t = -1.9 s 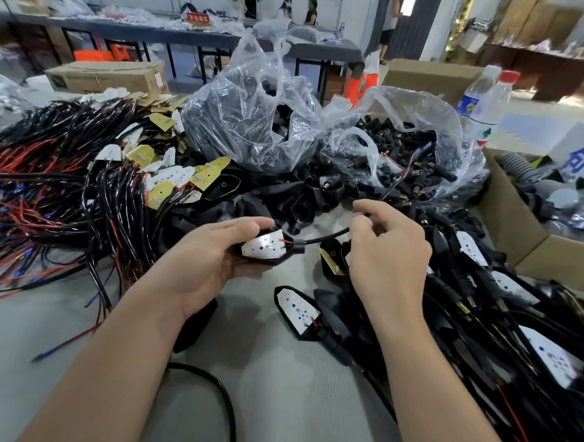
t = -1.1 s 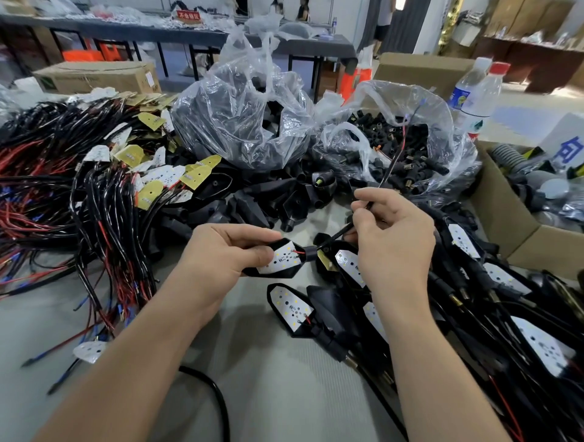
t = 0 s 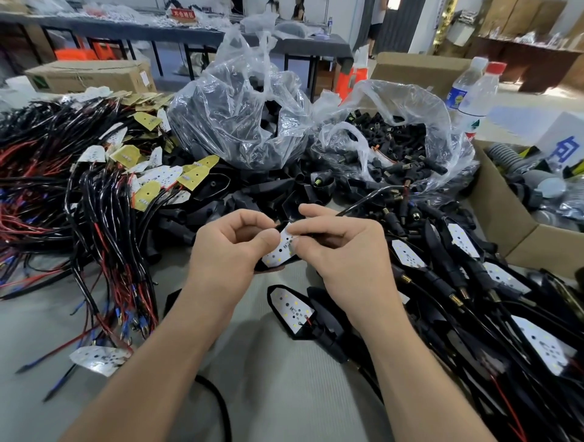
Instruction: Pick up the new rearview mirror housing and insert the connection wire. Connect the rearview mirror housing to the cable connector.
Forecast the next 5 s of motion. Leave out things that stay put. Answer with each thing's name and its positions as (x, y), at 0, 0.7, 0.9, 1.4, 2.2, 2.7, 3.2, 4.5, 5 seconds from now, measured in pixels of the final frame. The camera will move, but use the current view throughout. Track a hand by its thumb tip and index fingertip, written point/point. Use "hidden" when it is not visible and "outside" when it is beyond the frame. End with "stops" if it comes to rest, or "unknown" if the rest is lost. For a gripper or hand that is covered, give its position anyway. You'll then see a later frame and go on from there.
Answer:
black mirror housing with white LED board and cable: (279, 247) (293, 238) (289, 241) (299, 242) (298, 370) (308, 417) (287, 342) (308, 436) (300, 438)
black connector stem with brass threaded tip: hidden hidden hidden hidden hidden hidden hidden (317, 201) (314, 217)
left hand: (278, 237)/(280, 232) (274, 230)/(278, 227) (268, 231)/(274, 230) (277, 236)/(288, 232) (253, 225)/(260, 216) (308, 259)/(319, 250) (269, 218)/(290, 224) (268, 231)/(271, 230) (271, 233)/(272, 235)
right hand: (293, 241)/(288, 226) (308, 237)/(313, 210) (304, 241)/(306, 211) (327, 223)/(315, 205) (288, 295)/(266, 303) (321, 208)/(307, 219) (279, 245)/(283, 269) (324, 199)/(323, 189) (320, 221)/(315, 201)

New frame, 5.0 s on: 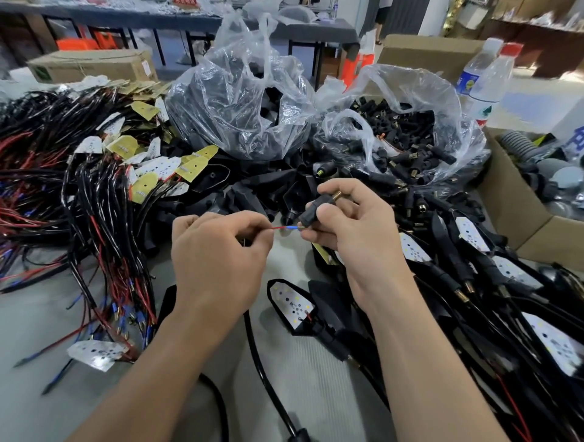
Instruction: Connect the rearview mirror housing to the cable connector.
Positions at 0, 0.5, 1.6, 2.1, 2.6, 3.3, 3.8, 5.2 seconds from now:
black mirror housing with white LED board and cable: (299, 437) (262, 373) (262, 366) (258, 364) (260, 359) (286, 355) (300, 356) (294, 368)
black connector stem with brass threaded tip: (316, 210) (322, 208) (324, 208) (315, 221) (317, 215) (323, 208) (314, 217) (298, 229)
left hand: (272, 226)/(272, 229) (290, 238)/(296, 233) (281, 241)/(286, 235) (269, 228)/(272, 231) (275, 228)/(277, 233) (297, 257)/(291, 252) (308, 254)/(300, 239) (305, 246)/(296, 232)
right hand: (322, 214)/(317, 194) (328, 206)/(329, 195) (330, 210)/(323, 193) (321, 228)/(311, 208) (324, 220)/(318, 202) (327, 214)/(332, 193) (317, 208)/(321, 205) (319, 204)/(299, 207)

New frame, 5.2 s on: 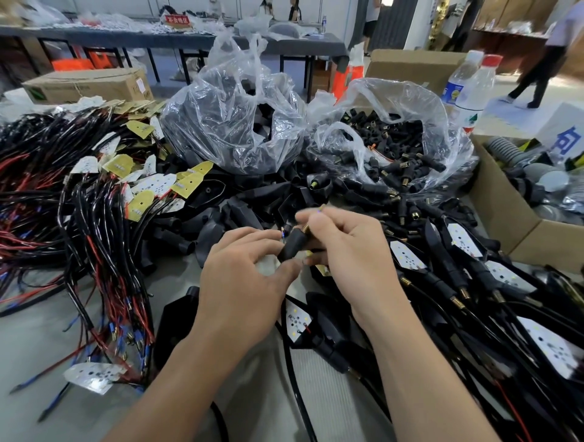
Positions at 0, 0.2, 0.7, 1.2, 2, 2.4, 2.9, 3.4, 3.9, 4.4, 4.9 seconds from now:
black mirror housing with white LED board and cable: (294, 383) (296, 378) (293, 375) (292, 377) (336, 435) (330, 436) (333, 437) (336, 438) (332, 437) (316, 383) (321, 383)
black connector stem with brass threaded tip: (294, 242) (295, 248) (300, 235) (289, 251) (311, 226) (301, 234) (304, 234) (307, 230) (304, 228) (298, 235) (300, 233)
left hand: (301, 259)/(291, 245) (297, 263)/(292, 250) (292, 242)/(297, 249) (264, 237)/(274, 224) (281, 250)/(291, 238) (282, 254)/(292, 244) (281, 243)/(281, 242) (285, 249)/(285, 241) (282, 248)/(286, 247) (292, 256)/(286, 240) (305, 242)/(298, 230)
right hand: (314, 217)/(294, 220) (326, 218)/(304, 220) (308, 228)/(296, 222) (298, 230)/(278, 231) (329, 213)/(311, 207) (317, 221)/(301, 219) (320, 221)/(303, 216) (321, 217)/(328, 216) (318, 212)/(319, 215) (312, 212)/(301, 216) (302, 219)/(297, 209)

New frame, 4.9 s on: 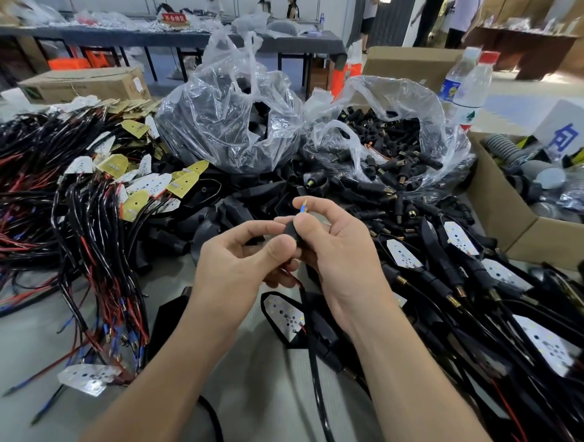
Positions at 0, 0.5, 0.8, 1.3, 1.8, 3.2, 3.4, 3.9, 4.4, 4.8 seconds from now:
black mirror housing with white LED board and cable: (317, 383) (319, 389) (343, 394) (301, 395) (240, 397) (242, 413) (267, 409) (233, 319) (261, 262) (262, 248)
black connector stem with brass threaded tip: (295, 232) (305, 250) (310, 250) (308, 256) (298, 252) (304, 246) (313, 256) (286, 246) (316, 227) (323, 221)
left hand: (300, 241)/(292, 229) (298, 267)/(301, 267) (309, 263)/(312, 283) (307, 251)/(315, 278) (296, 240)/(332, 262) (302, 250)/(298, 249) (306, 262)/(308, 290) (278, 260)/(287, 288) (262, 243)/(284, 238) (256, 239)/(260, 225)
right hand: (298, 218)/(293, 208) (315, 220)/(311, 219) (326, 211)/(317, 212) (321, 210)/(316, 219) (330, 201)/(326, 205) (322, 208)/(296, 217) (362, 199)/(337, 202) (384, 183)/(360, 189) (325, 211)/(317, 213) (315, 233)/(310, 215)

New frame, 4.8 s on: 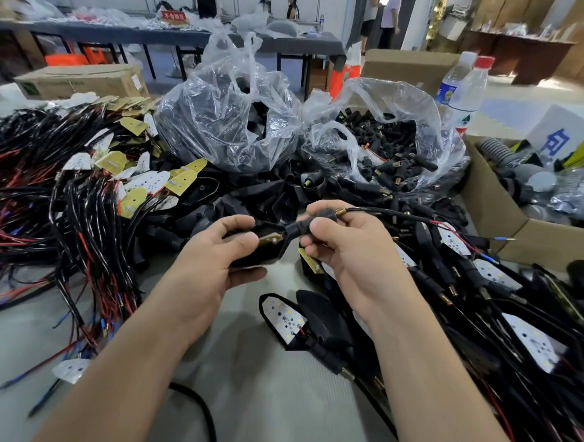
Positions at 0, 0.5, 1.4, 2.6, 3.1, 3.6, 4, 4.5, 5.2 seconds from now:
black mirror housing with white LED board and cable: (258, 246) (259, 232) (266, 225) (266, 220) (269, 222) (265, 226) (268, 232) (259, 228) (265, 228)
black connector stem with brass threaded tip: (319, 220) (322, 213) (325, 213) (335, 217) (327, 220) (330, 221) (331, 220) (317, 210) (323, 212)
left hand: (253, 237)/(257, 223) (272, 248)/(260, 217) (266, 236)/(261, 240) (261, 229)/(254, 221) (262, 226)/(257, 221) (244, 208)/(230, 232) (254, 228)/(261, 215) (244, 227)/(250, 221) (250, 224)/(256, 213)
right hand: (311, 231)/(307, 214) (314, 215)/(315, 207) (317, 211)/(320, 205) (301, 216)/(312, 210) (306, 216)/(314, 213) (302, 219)/(307, 222) (304, 216)/(306, 223) (314, 219)/(312, 208) (324, 208)/(331, 215)

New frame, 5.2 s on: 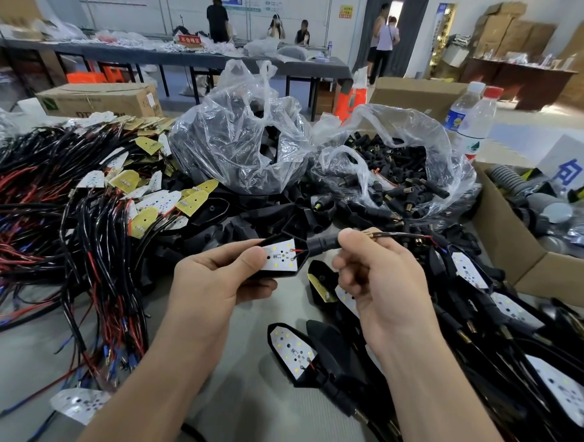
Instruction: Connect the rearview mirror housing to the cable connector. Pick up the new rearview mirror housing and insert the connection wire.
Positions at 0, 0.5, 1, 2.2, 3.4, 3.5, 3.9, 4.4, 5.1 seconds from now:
black mirror housing with white LED board and cable: (276, 256) (275, 259) (274, 260) (286, 262) (358, 271) (351, 280) (363, 301) (360, 301) (362, 306)
black connector stem with brass threaded tip: (336, 241) (339, 245) (336, 253) (342, 247) (393, 292) (383, 306) hidden hidden (404, 346)
left hand: (263, 252)/(268, 240) (260, 253)/(274, 252) (259, 253)/(268, 252) (264, 264)/(288, 248) (278, 278)/(287, 270) (299, 289)/(304, 273) (353, 322)/(351, 283) (323, 296)/(318, 259) (217, 272)/(218, 240)
right hand: (336, 236)/(344, 244) (340, 229)/(374, 265) (333, 237)/(344, 255) (325, 234)/(338, 254) (381, 292)/(394, 285) (368, 306)/(382, 294) (382, 345)/(375, 310) (358, 339)/(380, 334) (247, 279)/(242, 259)

